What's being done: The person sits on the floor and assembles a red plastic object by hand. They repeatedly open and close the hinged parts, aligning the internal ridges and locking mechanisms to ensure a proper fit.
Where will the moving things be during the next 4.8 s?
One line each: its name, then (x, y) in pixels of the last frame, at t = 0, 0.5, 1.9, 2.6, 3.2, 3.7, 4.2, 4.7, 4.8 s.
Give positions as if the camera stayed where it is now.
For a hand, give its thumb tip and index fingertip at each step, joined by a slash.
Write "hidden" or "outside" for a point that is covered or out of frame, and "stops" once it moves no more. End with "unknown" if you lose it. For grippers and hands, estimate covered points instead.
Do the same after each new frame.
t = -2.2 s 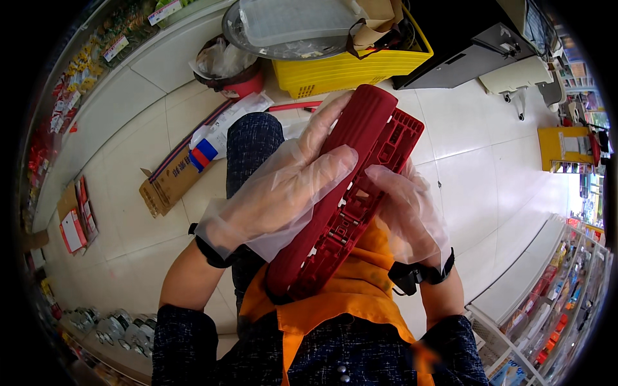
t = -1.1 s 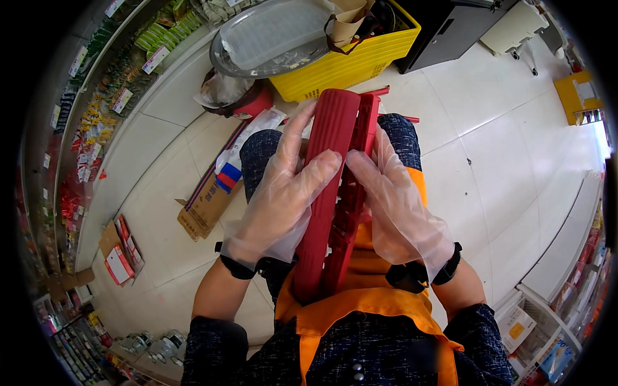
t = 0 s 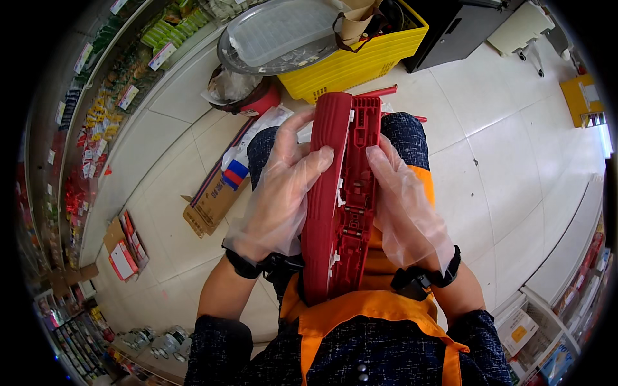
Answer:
red ribbed sponge mop pad: (323, 193) (323, 191) (315, 191) (322, 193) (325, 197) (311, 194) (299, 196) (303, 194) (305, 194)
red hinged plastic mop head frame: (356, 200) (355, 195) (359, 205) (362, 203) (361, 209) (353, 203) (345, 203) stops
left hand: (327, 146)/(317, 113) (323, 153)/(301, 114) (306, 153)/(316, 128) (307, 150)/(340, 140) (313, 165)/(332, 141) (305, 158)/(330, 135) (297, 146)/(307, 125) (296, 146)/(295, 115) (298, 147)/(293, 113)
right hand: (372, 145)/(353, 128) (360, 155)/(351, 129) (366, 165)/(347, 158) (365, 165)/(376, 131) (367, 171)/(373, 155) (349, 168)/(357, 134) (345, 168)/(344, 146) (339, 170)/(343, 142) (339, 170)/(343, 141)

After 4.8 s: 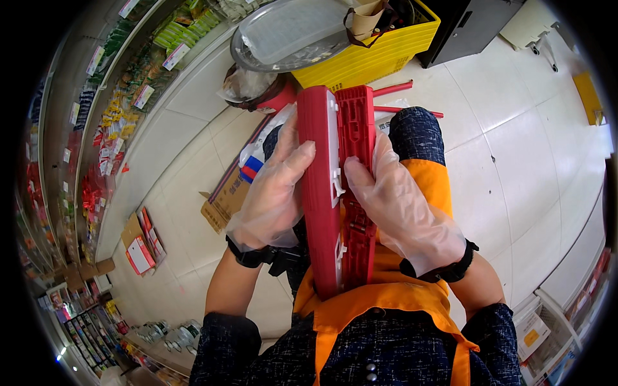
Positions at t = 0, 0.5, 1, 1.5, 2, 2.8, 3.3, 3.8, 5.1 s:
red ribbed sponge mop pad: (320, 188) (332, 189) (331, 192) (335, 192) (344, 176) (377, 176) (405, 190) (377, 209) (341, 121)
red hinged plastic mop head frame: (359, 198) (365, 193) (361, 190) (361, 191) (367, 161) (367, 154) (380, 179) hidden (337, 148)
left hand: (312, 140)/(308, 108) (338, 147)/(308, 101) (332, 147)/(305, 102) (340, 153)/(309, 105) (362, 177)/(311, 110) (405, 195)/(380, 123) (419, 204)/(400, 160) (383, 132)/(383, 118) (315, 102)/(307, 89)
right hand: (354, 164)/(358, 136) (350, 171)/(353, 132) (358, 192)/(347, 131) (358, 201)/(353, 134) (341, 184)/(344, 124) (423, 130)/(389, 110) (430, 97)/(413, 101) (387, 94)/(373, 95) (420, 168)/(397, 133)

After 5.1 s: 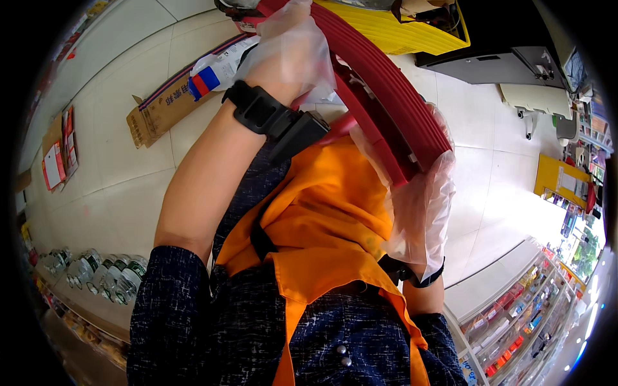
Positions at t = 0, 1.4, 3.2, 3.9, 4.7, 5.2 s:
red ribbed sponge mop pad: (369, 66) (376, 87) (300, 43) (291, 61) (269, 91) (247, 91)
red hinged plastic mop head frame: (348, 89) (352, 115) (344, 36) (339, 77) (317, 98) (305, 105)
left hand: (340, 35)/(337, 19) (344, 8)/outside outside (211, 7)/(337, 7) (168, 20)/(270, 16) (172, 68)/(283, 51)
right hand: (453, 154)/(421, 108) (418, 155)/(360, 148) (343, 150)/(376, 131) (331, 171)/(358, 118) (315, 172)/(348, 139) (312, 171)/(338, 152)

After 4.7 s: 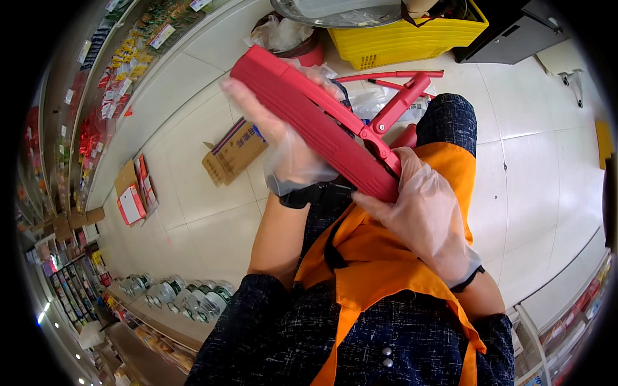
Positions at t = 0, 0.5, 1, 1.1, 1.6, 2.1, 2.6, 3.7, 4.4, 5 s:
red ribbed sponge mop pad: (314, 130) (296, 135) (348, 158) (350, 159) (363, 155) (367, 161) (371, 162) (359, 171) (351, 159) (341, 136)
red hinged plastic mop head frame: (355, 127) (347, 136) (368, 135) (369, 137) (383, 141) (392, 157) (394, 156) (380, 150) (377, 142) (359, 105)
left hand: (213, 91)/(294, 68) (230, 127)/(313, 96) (280, 97)/(338, 95) (283, 102)/(344, 97) (311, 118)/(396, 128) (319, 138)/(397, 138) (325, 145)/(393, 142) (315, 140)/(374, 121) (311, 126)/(376, 110) (294, 113)/(356, 73)
right hand: (372, 192)/(396, 157) (369, 191)/(388, 171) (383, 203)/(383, 165) (390, 207)/(388, 170) (388, 206)/(402, 162) (397, 208)/(392, 149) (402, 209)/(392, 158) (395, 204)/(387, 163) (426, 158)/(413, 145) (393, 224)/(392, 174)

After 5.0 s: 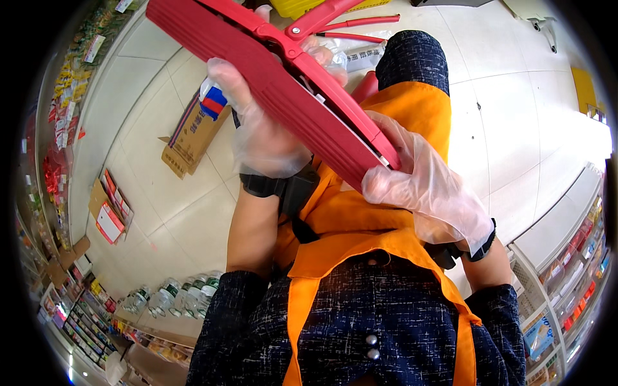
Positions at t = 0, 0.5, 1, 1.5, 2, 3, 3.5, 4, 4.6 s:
red ribbed sponge mop pad: (273, 92) (251, 81) (263, 82) (260, 90) (283, 91) (297, 81) (308, 68) (298, 171) (283, 178)
red hinged plastic mop head frame: (288, 50) (263, 36) (260, 33) (271, 36) (293, 39) (315, 35) (347, 59) (316, 144) (298, 149)
left hand: (205, 80)/(284, 18) (186, 87)/(254, 11) (249, 64)/(256, 1) (257, 73)/outside (271, 75)/(307, 11) (304, 73)/(326, 33) (357, 84)/(360, 67) (263, 196)/(214, 130) (260, 204)/(217, 156)
right hand: (355, 186)/(351, 124) (377, 159)/(356, 109) (406, 135)/(371, 101) (393, 149)/(379, 114) (395, 154)/(392, 119) (424, 106)/(393, 96) (367, 182)/(386, 103) (394, 211)/(368, 150) (360, 172)/(339, 159)

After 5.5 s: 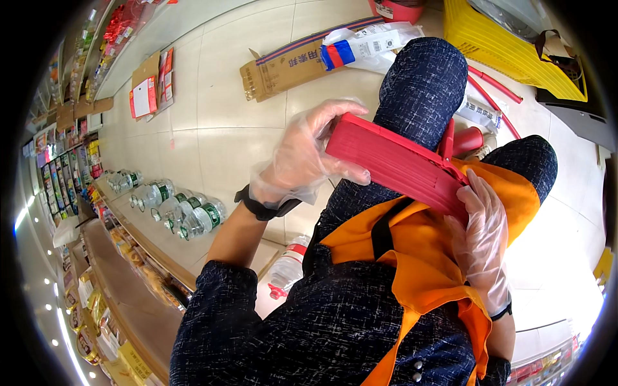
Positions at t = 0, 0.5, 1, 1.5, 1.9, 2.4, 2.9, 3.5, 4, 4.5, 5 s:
red ribbed sponge mop pad: (406, 169) (427, 140) (462, 119) (466, 123) (466, 119) (465, 119) (465, 119) (468, 127) (454, 131) (446, 136) (449, 132)
red hinged plastic mop head frame: (435, 159) (439, 156) (444, 153) (446, 156) (449, 151) (448, 151) (447, 149) (446, 152) (444, 155) (442, 160) (437, 154)
left hand: (367, 183)/(363, 111) (412, 96)/(396, 99) (401, 128)/(402, 85) (404, 131)/(402, 89) (412, 120)/(405, 86) (413, 113)/(403, 84) (413, 110)/(404, 83) (411, 115)/(404, 88) (413, 115)/(402, 89) (420, 134)/(413, 92) (422, 125)/(413, 88)
right hand: (453, 216)/(464, 191) (433, 167)/(438, 111) (466, 123)/(456, 101) (474, 136)/(464, 106) (473, 129)/(466, 105) (475, 125)/(464, 104) (471, 124)/(461, 105) (473, 143)/(467, 112) (458, 153)/(456, 108) (463, 154)/(455, 119) (440, 149)/(451, 108)

